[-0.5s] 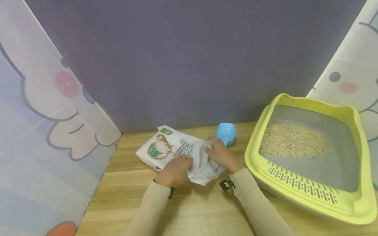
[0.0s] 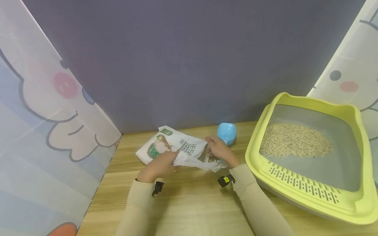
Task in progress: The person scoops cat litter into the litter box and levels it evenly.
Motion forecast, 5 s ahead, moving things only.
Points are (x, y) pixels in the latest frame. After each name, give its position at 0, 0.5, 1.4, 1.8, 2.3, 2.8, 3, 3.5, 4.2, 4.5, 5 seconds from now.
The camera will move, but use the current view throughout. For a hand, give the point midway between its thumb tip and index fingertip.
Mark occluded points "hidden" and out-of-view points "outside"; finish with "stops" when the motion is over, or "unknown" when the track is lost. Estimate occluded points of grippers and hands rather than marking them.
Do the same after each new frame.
left hand: (180, 168) (164, 161) (156, 147) (158, 142) (175, 157) (178, 164) (178, 161) (179, 153) (183, 156) (184, 157) (185, 154)
right hand: (206, 141) (202, 151) (202, 145) (203, 146) (204, 144) (208, 144) (211, 146) (210, 157) (210, 162) (207, 164) (206, 157)

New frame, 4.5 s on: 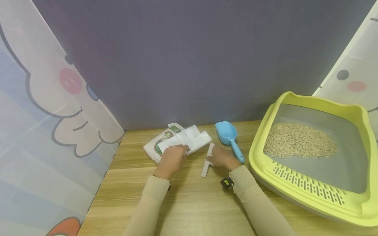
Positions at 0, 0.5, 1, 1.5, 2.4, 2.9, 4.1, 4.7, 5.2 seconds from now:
white bag sealing clip: (208, 160) (207, 156) (204, 156) (202, 155) (198, 154) (195, 156) (195, 153) stops
left hand: (187, 155) (188, 152) (187, 152) (187, 153) (190, 159) (182, 166) (183, 166) (183, 166) (186, 167)
right hand: (210, 162) (209, 156) (207, 154) (206, 151) (198, 153) (198, 152) (197, 151) (196, 152) (202, 152)

